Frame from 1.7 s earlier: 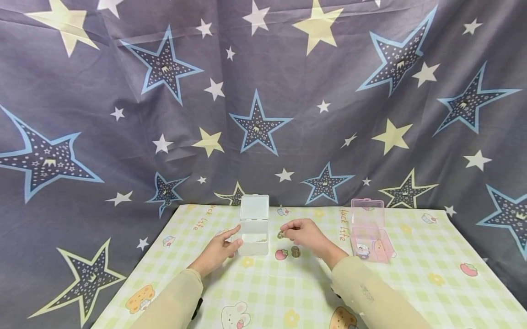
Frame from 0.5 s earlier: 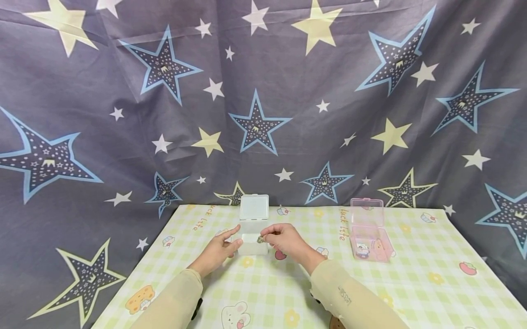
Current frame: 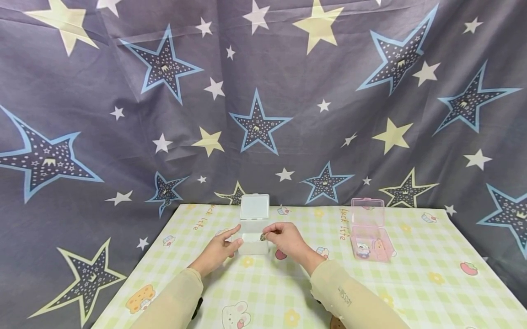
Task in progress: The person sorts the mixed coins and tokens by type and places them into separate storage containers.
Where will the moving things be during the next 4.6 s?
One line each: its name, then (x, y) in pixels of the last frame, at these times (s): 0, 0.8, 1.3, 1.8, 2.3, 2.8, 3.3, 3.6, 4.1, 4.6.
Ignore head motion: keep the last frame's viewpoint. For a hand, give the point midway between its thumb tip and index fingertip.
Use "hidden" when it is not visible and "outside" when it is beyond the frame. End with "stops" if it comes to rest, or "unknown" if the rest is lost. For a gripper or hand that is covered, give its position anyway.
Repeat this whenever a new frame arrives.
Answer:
right hand: (258, 233) (262, 232) (264, 233) (300, 232) (314, 239) (303, 247) (293, 250) stops

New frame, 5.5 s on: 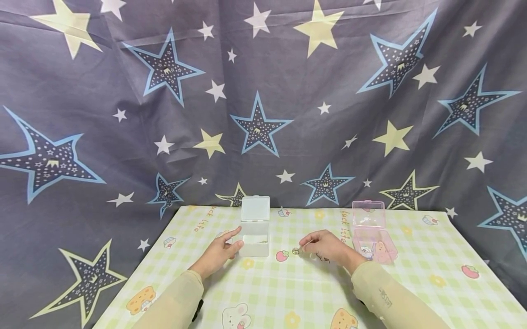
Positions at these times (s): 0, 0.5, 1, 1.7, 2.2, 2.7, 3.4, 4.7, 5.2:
small metal coin: (301, 249) (294, 237) (278, 222) (269, 231) (268, 235) (267, 236) (264, 242) stops
right hand: (295, 246) (289, 233) (273, 218) (263, 228) (263, 232) (263, 232) (279, 231) (288, 251) (288, 251)

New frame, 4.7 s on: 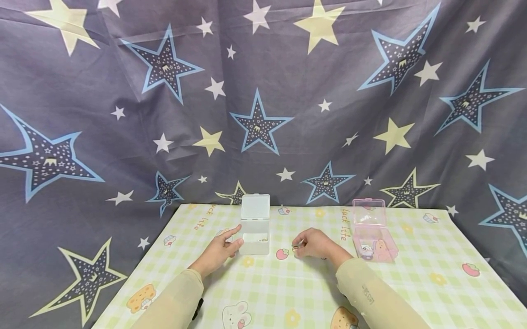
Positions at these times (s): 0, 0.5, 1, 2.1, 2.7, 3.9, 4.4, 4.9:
small metal coin: (296, 249) (295, 249) (296, 251) (297, 251) (291, 236) (272, 236) stops
right hand: (288, 249) (288, 250) (290, 251) (291, 249) (285, 233) (267, 234) (265, 234) (263, 236)

